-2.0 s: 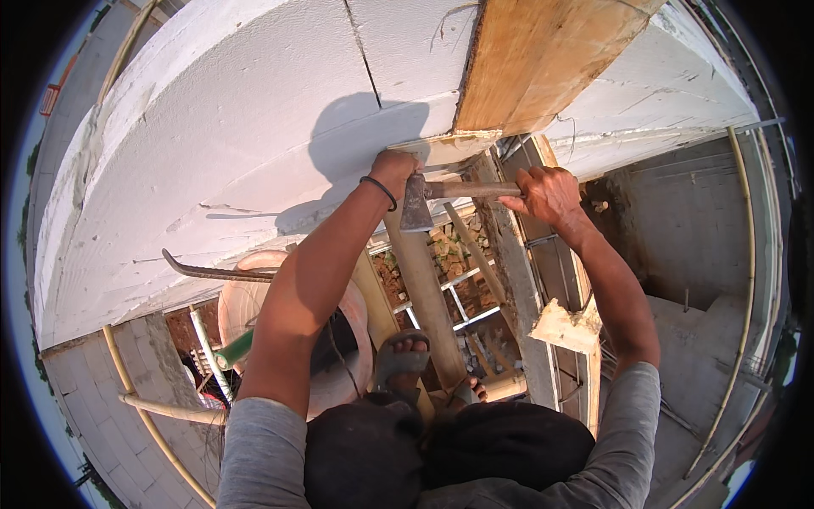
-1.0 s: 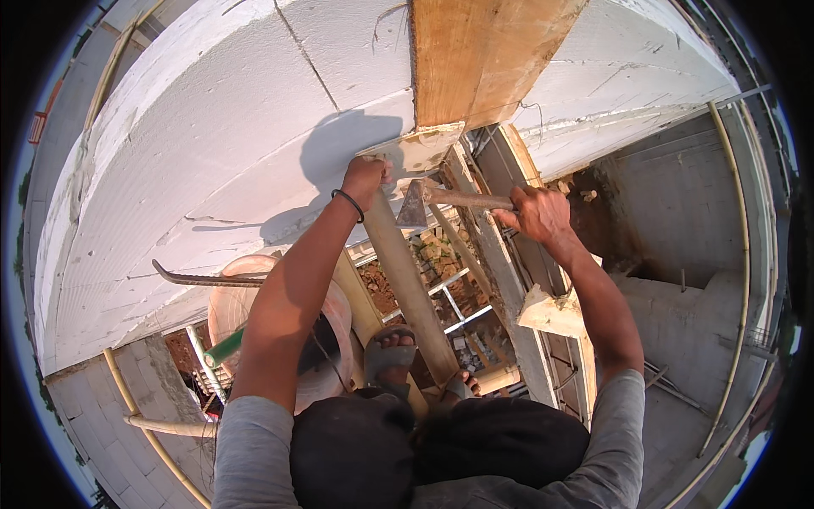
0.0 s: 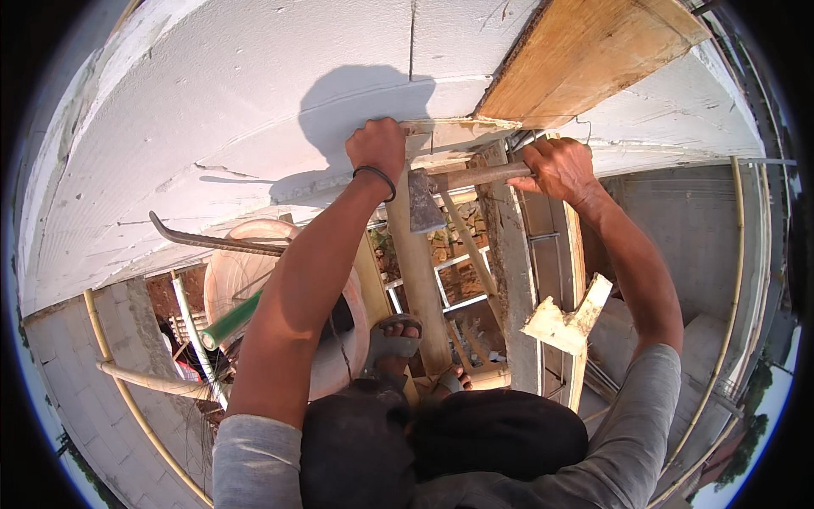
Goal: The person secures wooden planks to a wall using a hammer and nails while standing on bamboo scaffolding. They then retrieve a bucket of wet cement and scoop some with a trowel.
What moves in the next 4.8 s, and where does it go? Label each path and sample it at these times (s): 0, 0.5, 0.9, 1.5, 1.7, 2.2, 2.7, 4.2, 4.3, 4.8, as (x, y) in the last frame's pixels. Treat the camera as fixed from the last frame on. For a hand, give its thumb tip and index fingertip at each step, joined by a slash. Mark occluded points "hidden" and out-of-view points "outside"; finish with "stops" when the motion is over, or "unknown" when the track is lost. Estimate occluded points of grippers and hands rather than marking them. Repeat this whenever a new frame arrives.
hatchet with wooden handle: (460, 178) (485, 231) (478, 215) (472, 209) (468, 156) (476, 213) (464, 173) (488, 310) (490, 315) (502, 330)
left hand: (408, 131)/(388, 139) (409, 130)/(389, 138) (409, 132)/(388, 139) (408, 134)/(389, 141) (409, 134)/(389, 140) (408, 134)/(389, 141) (409, 133)/(389, 139) (420, 161)/(417, 155) (423, 158)/(419, 150) (429, 155)/(427, 157)
right hand: (511, 181)/(542, 164) (524, 206)/(544, 175) (518, 196)/(538, 166) (523, 202)/(543, 173) (519, 169)/(546, 152) (514, 189)/(532, 161) (514, 186)/(541, 171) (510, 356)/(530, 360) (511, 362)/(531, 366) (509, 382)/(520, 386)

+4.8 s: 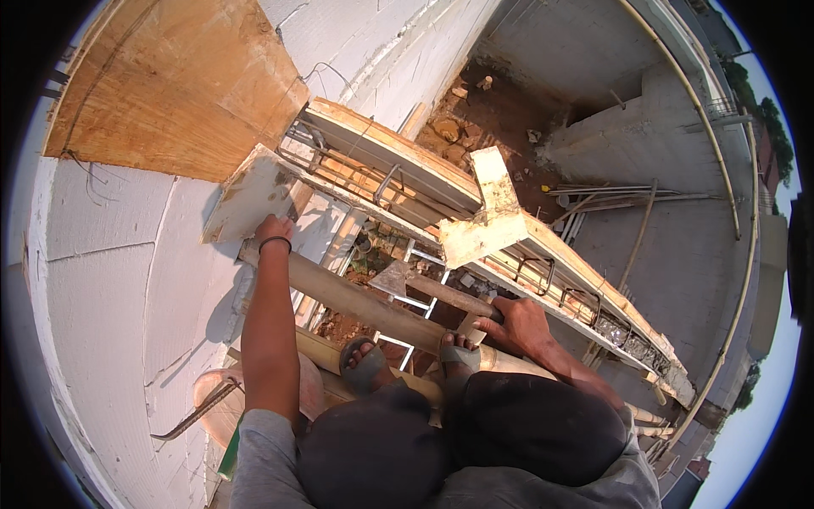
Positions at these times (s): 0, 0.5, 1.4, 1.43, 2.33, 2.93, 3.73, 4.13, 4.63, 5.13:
hatchet with wooden handle: (430, 288) (558, 229) (592, 272) (592, 271) (594, 259) (597, 221) (420, 212) (424, 205) (430, 200) (430, 200)
L-shaped plywood piece: (491, 229) (491, 226) (392, 138) (388, 136) (356, 122) (332, 73) (360, 39) (354, 60) (392, 64) (381, 51)
left hand: (274, 211)/(277, 211) (446, 248)/(439, 210) (360, 159)/(351, 156) (355, 157)/(346, 154) (322, 151)/(315, 139) (295, 115)/(290, 94) (328, 59)/(327, 38) (339, 50)/(342, 43) (372, 50)/(366, 35) (381, 129)/(368, 119)
right hand: (476, 325)/(498, 313) (550, 283)/(552, 287) (606, 300)/(619, 294) (606, 298)/(619, 292) (616, 284)/(629, 276) (623, 245)/(631, 239) (449, 237)/(449, 233) (456, 228)/(455, 224) (402, 36)/(387, 7) (389, 32)/(392, 29)

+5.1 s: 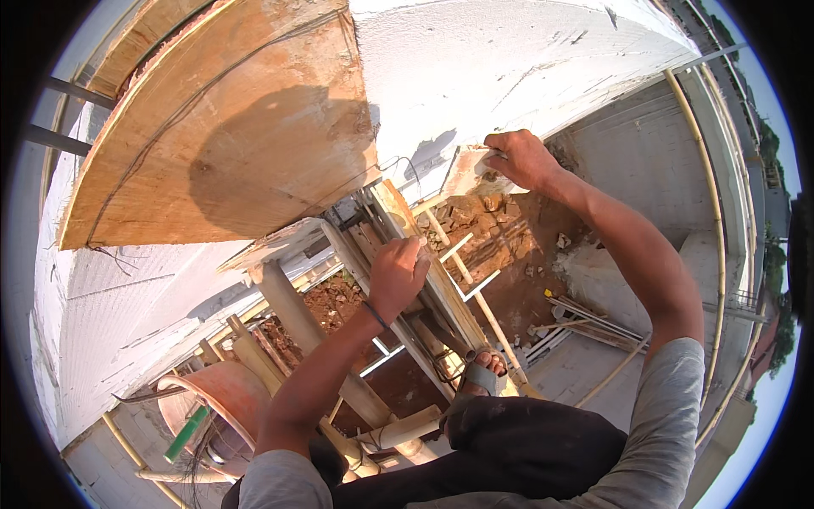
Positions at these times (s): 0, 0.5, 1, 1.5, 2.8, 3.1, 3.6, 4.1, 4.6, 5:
L-shaped plywood piece: (471, 173) (418, 174) (407, 171) (405, 171) (407, 170) (407, 170) (404, 173) (410, 170) stops
left hand: (427, 257)/(420, 240) (411, 274)/(403, 261) (397, 228)/(384, 215) (412, 213)/(369, 191) (423, 211)/(381, 188) (426, 209)/(383, 185) (422, 207)/(390, 189) (420, 207)/(386, 186) (427, 205)/(387, 181) (431, 205)/(389, 184)
right hand: (489, 158)/(494, 154) (430, 172)/(427, 165) (416, 167)/(414, 170) (412, 163)/(412, 164) (424, 170)/(413, 161) (424, 171)/(413, 163) (415, 170)/(413, 164) (417, 167)/(416, 164) stops

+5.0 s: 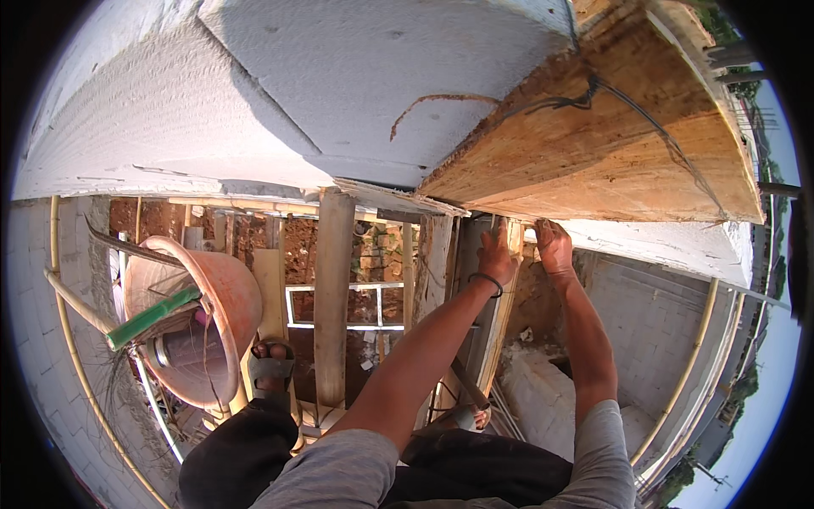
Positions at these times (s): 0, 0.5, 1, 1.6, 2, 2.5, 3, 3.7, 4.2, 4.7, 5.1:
dark bottle with olive cap: hidden hidden hidden (181, 376) (181, 376) (181, 376) (181, 376) (181, 376) (148, 365) (159, 352) (159, 352)
left hand: (515, 260)/(500, 217) (519, 264)/(497, 219) (491, 279)/(495, 232) (164, 315)/(170, 307) (194, 336)/(198, 333) (235, 309)/(233, 297) (244, 297)/(243, 297) (258, 292)/(256, 289) (212, 350)/(215, 328) (246, 329)/(249, 330) (247, 319)/(245, 322)
right hand: (540, 227)/(539, 224) (537, 227)/(536, 222) (535, 229)/(538, 221) (561, 259)/(565, 257) (557, 297)/(558, 293) (550, 303)/(551, 300) (549, 314)/(551, 309) (555, 314)/(555, 309) (553, 322)/(555, 318) (548, 318)/(550, 312) (545, 328)/(547, 322)

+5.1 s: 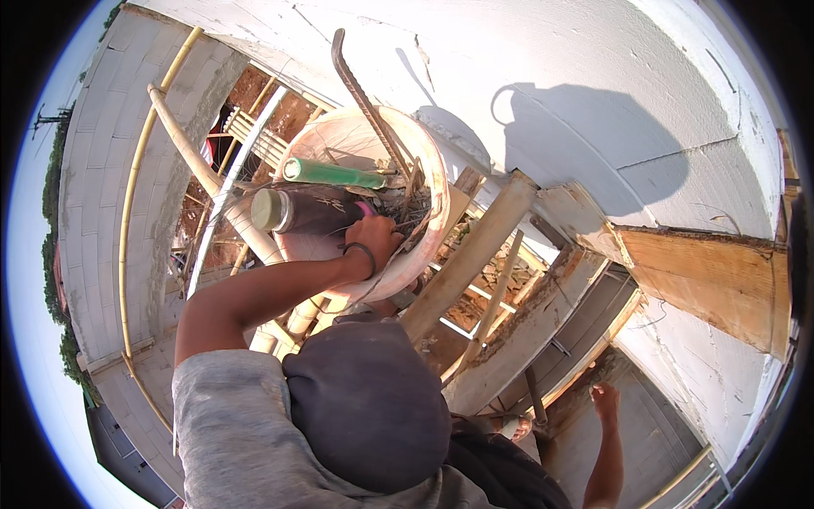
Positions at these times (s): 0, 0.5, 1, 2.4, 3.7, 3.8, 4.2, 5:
left hand: (395, 237)/(388, 238) (384, 231)/(385, 233) (353, 227)/(352, 230) (421, 234)/(424, 229) (362, 233)/(364, 232) (355, 240)/(360, 237) (401, 223)/(406, 222) (366, 237)/(369, 235)

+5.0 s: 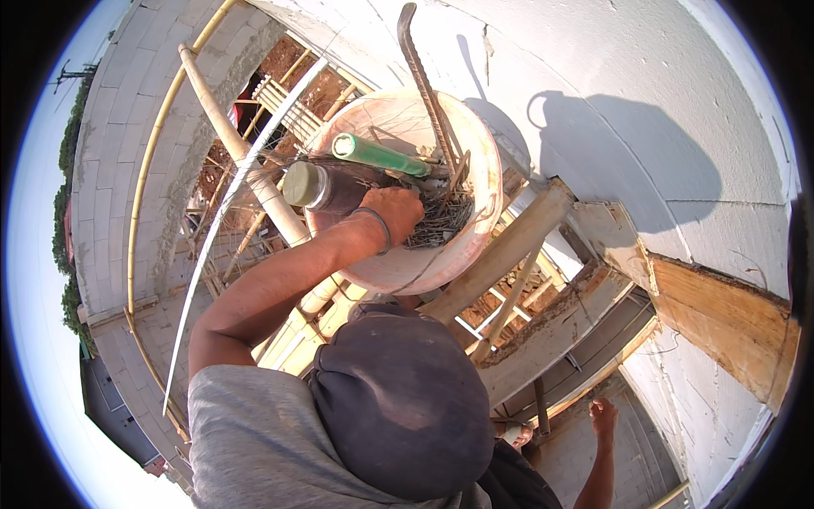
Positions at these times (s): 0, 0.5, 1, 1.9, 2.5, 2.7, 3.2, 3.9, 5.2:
hatchet with wooden handle: (541, 402) (541, 402) (541, 402) (540, 377) (516, 360) (510, 355) (527, 374) (573, 440) (630, 368)
left hand: (400, 225)/(403, 223) (461, 215)/(459, 206) (449, 221)/(444, 212) (366, 200)/(356, 206) (625, 342)/(611, 338) (594, 362)/(594, 368) (602, 361)/(596, 358) (635, 358)/(635, 359) (625, 325)/(629, 322)
right hand: (591, 406)/(594, 403) (592, 407)/(594, 403) (586, 408)/(591, 405) (509, 408)/(519, 408) (501, 383)/(499, 378) (483, 381)/(483, 378) (497, 394)/(493, 402) (558, 460)/(550, 462) (625, 403)/(628, 399)

